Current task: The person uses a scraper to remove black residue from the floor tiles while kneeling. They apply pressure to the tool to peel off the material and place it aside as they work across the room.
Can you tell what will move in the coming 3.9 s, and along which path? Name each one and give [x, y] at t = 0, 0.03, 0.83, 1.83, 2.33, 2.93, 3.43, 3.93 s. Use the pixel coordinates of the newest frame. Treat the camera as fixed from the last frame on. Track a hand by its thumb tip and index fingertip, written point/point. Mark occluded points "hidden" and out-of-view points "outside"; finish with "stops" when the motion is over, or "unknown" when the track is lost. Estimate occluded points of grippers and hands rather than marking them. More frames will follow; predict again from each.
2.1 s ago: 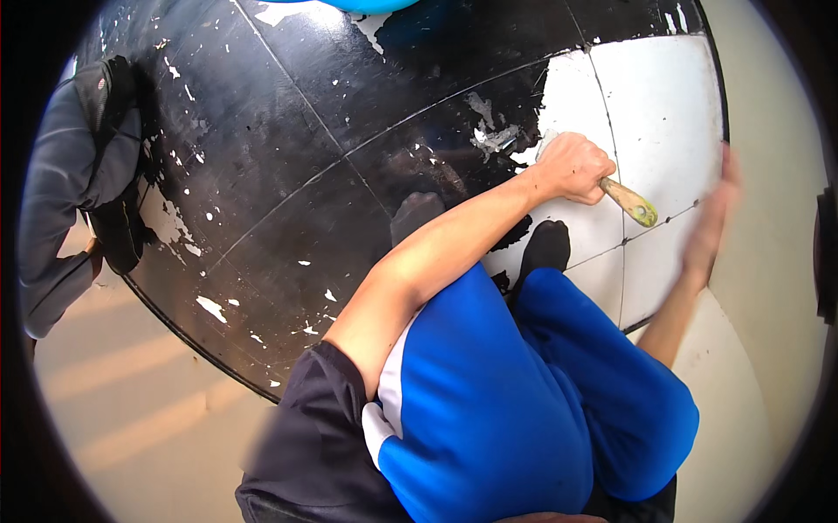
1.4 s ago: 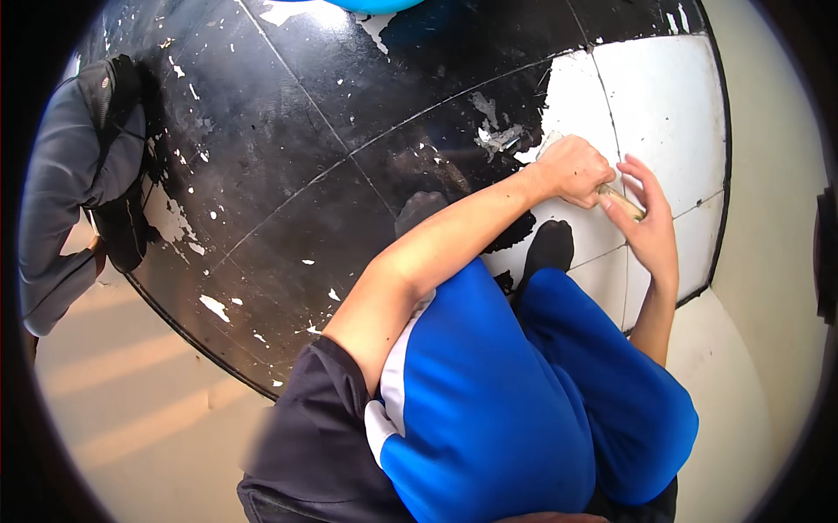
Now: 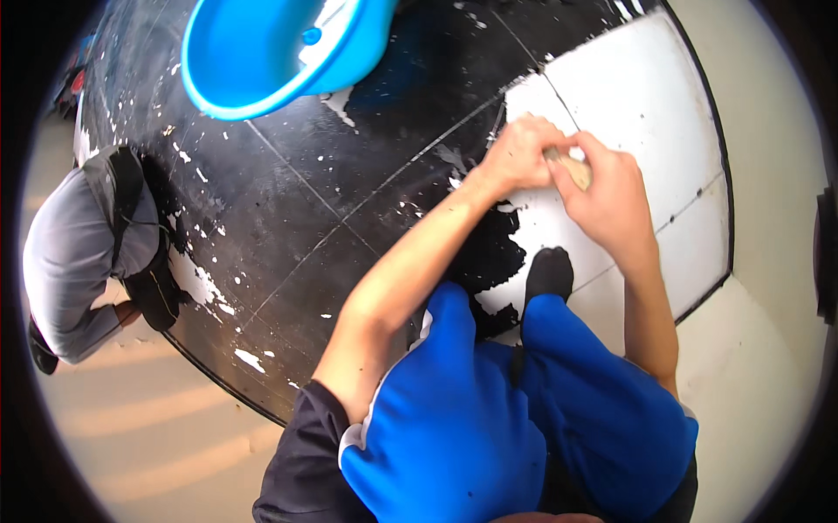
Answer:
metal scraper with worn green-tipped wooden handle: [553, 154] [557, 153] [552, 100] [544, 140] [555, 139] [574, 176] [573, 170] [573, 169]
left hand: [567, 175]/[555, 155] [566, 167]/[554, 147] [540, 131]/[533, 118] [511, 163]/[513, 155] [480, 153]/[488, 143] [485, 187]/[493, 165] [487, 150]/[487, 139] [459, 103]/[455, 93]
right hand: [566, 174]/[567, 156] [565, 167]/[567, 149] [525, 154]/[529, 148] [521, 172]/[522, 164] [531, 165]/[534, 160] [530, 185]/[533, 178] stops

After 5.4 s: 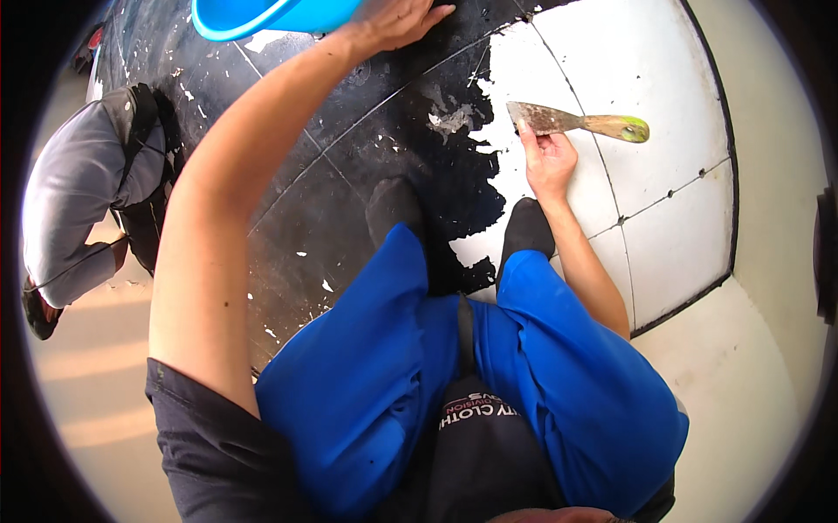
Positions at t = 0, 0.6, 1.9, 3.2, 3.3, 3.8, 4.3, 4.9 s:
metal scraper with worn green-tipped wooden handle: [581, 123] [588, 100] [525, 64] [492, 52] [493, 63] [495, 69] [508, 65] [503, 66]
left hand: [444, 8]/outside [518, 120]/[512, 109] [491, 88]/[488, 75] [482, 92]/[489, 81] [483, 102]/[490, 92] [481, 102]/[486, 95] [481, 92]/[480, 88] [478, 83]/[482, 79]
right hand: [525, 127]/[528, 118] [529, 111]/[530, 98] [506, 97]/[513, 93] [504, 85]/[499, 68] [505, 96]/[501, 78] [506, 100]/[501, 81] [512, 96]/[507, 82] [517, 89]/[510, 73]

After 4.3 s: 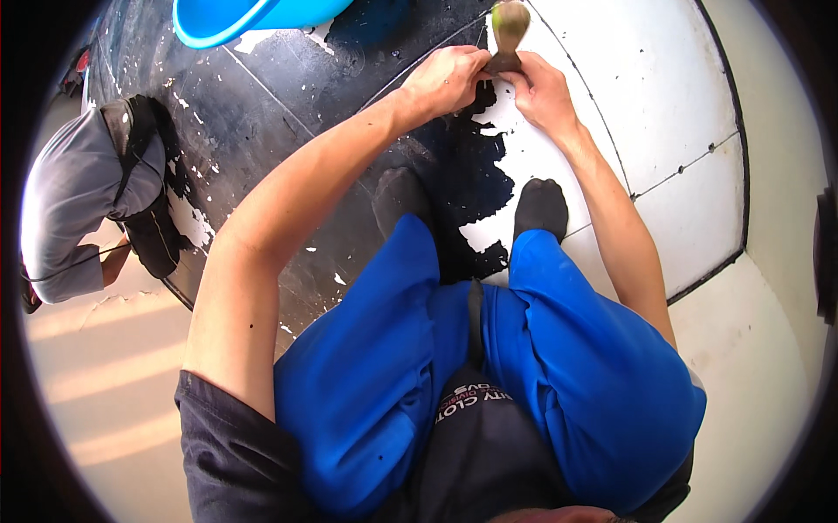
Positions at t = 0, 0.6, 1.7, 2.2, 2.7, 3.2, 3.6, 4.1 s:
metal scraper with worn green-tipped wooden handle: [507, 46] [501, 47] [478, 72] [485, 39] [501, 107] [525, 72] [562, 102] [563, 141]
left hand: [482, 75]/[479, 71] [477, 66]/[481, 62] [474, 94]/[469, 92] [477, 71]/[470, 74] [475, 98]/[485, 98] [480, 87]/[489, 81] [515, 97]/[539, 79] [580, 132]/[557, 139]
right hand: [513, 77]/[507, 63] [518, 69]/[509, 54] [502, 100]/[497, 87] [505, 74]/[499, 57] [507, 111]/[499, 100] [508, 98]/[506, 93] [598, 85]/[584, 86] [754, 167]/[732, 95]

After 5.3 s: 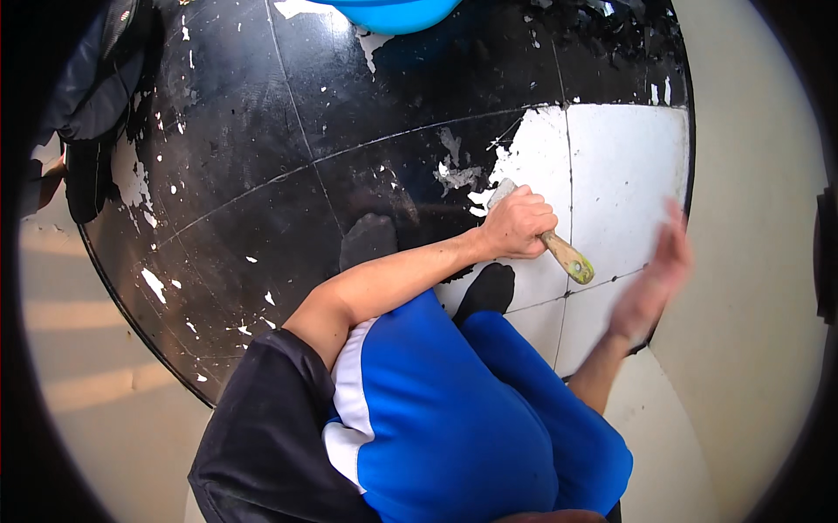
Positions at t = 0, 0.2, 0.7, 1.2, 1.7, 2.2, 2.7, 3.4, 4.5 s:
metal scraper with worn green-tipped wooden handle: [542, 234] [540, 233] [539, 233] [534, 245] [533, 247] [534, 246] [552, 249] [551, 238] [553, 231]
left hand: [542, 234]/[540, 232] [539, 232]/[537, 229] [537, 234]/[532, 231] [532, 250]/[529, 242] [535, 259]/[526, 244] [534, 252]/[526, 244] [545, 250]/[542, 243] [544, 239]/[538, 232] [545, 229]/[540, 224]
right hand: [659, 263]/[675, 210] [597, 261]/[623, 205] [676, 297]/[693, 226] [539, 265]/[549, 247] [539, 269]/[550, 253] [542, 262]/[550, 250] [562, 265]/[565, 257] [561, 250]/[563, 242] [566, 239]/[565, 233]

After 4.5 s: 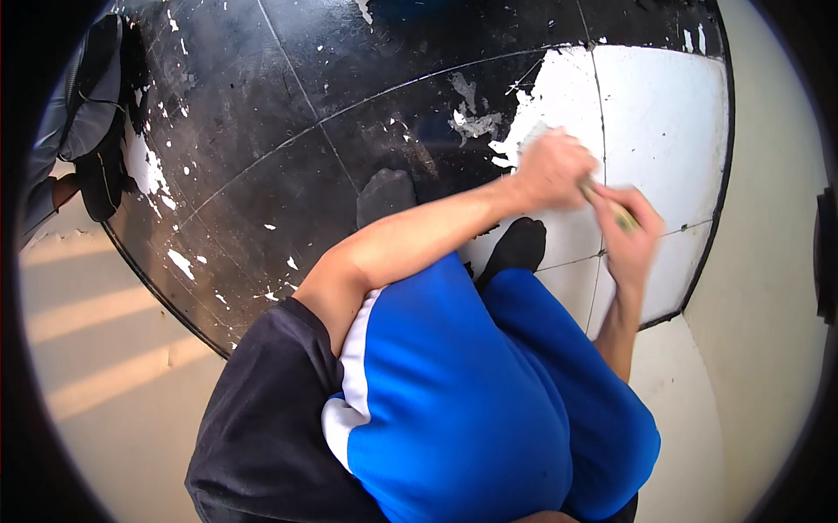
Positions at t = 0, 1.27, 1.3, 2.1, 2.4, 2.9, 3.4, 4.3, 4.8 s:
metal scraper with worn green-tipped wooden handle: [584, 184] [572, 177] [567, 172] [568, 174] [568, 172] [564, 170] [571, 193] [558, 185] [551, 198]
left hand: [576, 182]/[570, 177] [570, 179]/[566, 174] [568, 179]/[564, 175] [565, 173]/[561, 170] [563, 172]/[556, 165] [561, 169]/[556, 165] [570, 194]/[557, 187] [555, 192]/[547, 183] [552, 201]/[539, 189]
right hand: [597, 194]/[597, 187] [586, 190]/[585, 186] [585, 189]/[583, 185] [586, 193]/[586, 190] [587, 183]/[587, 182] [583, 181]/[582, 183] [594, 207]/[593, 205] [576, 198]/[578, 201] [563, 208]/[567, 211]

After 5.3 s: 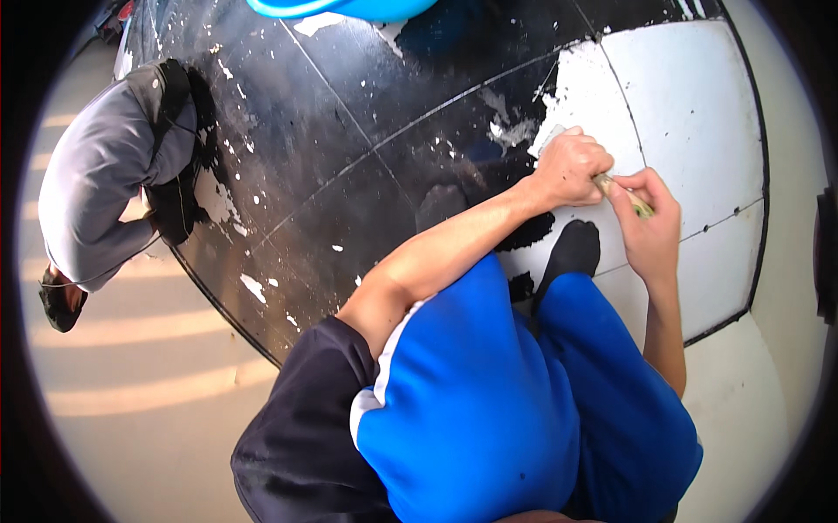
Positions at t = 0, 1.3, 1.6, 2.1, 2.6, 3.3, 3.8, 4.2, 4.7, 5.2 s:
metal scraper with worn green-tipped wooden handle: [598, 178] [590, 173] [597, 172] [594, 177] [598, 175] [610, 184] [603, 178] [594, 183] [632, 194] [599, 161]
left hand: [601, 184]/[589, 176] [588, 176]/[582, 168] [595, 175]/[588, 168] [592, 183]/[586, 176] [594, 175]/[589, 167] [619, 191]/[599, 178] [610, 181]/[591, 167] [609, 187]/[589, 175] [607, 207]/[625, 184] [544, 393]/[590, 382]
right hand: [619, 189]/[620, 194] [701, 200]/[688, 181] [681, 169]/[677, 132] [651, 170]/[667, 127] [609, 170]/[629, 131] [619, 201]/[623, 176] [610, 194]/[616, 172] [605, 202]/[610, 179] [648, 216]/[653, 193] [616, 177]/[620, 157]

